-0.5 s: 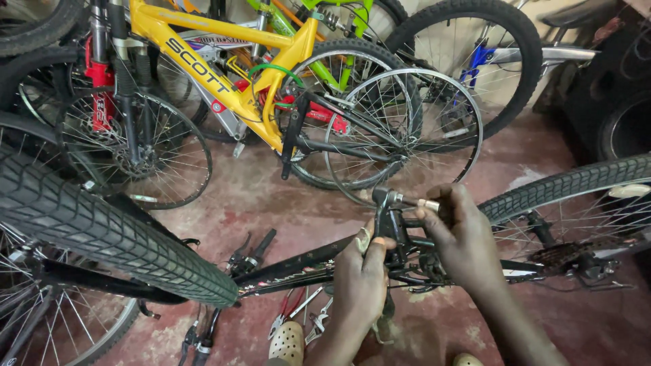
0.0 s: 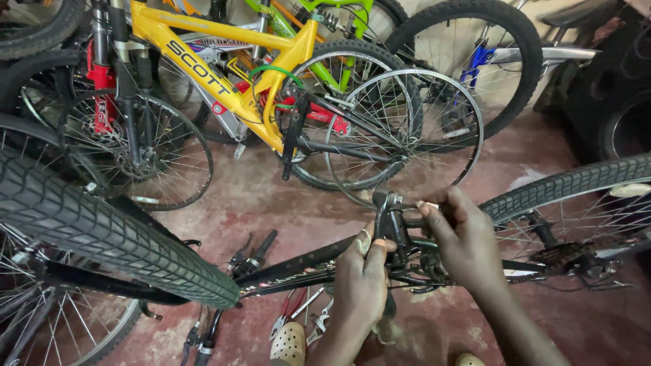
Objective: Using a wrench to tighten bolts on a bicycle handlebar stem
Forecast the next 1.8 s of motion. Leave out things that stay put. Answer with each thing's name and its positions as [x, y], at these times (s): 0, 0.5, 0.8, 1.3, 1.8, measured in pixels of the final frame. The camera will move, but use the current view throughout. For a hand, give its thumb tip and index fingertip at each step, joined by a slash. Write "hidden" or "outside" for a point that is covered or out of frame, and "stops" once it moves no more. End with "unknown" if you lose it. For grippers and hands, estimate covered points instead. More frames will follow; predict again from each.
black-handled wrench with silver socket: [384, 205] [379, 204] [380, 204] [379, 203] [356, 199]
left hand: [377, 248]/[386, 219] [376, 248]/[385, 219] [376, 249]/[391, 229] [376, 246]/[391, 232] [364, 242]/[351, 205]
right hand: [423, 212]/[424, 210] [422, 220]/[423, 204] [421, 219]/[422, 203] [421, 215]/[423, 207] [407, 227]/[408, 217]

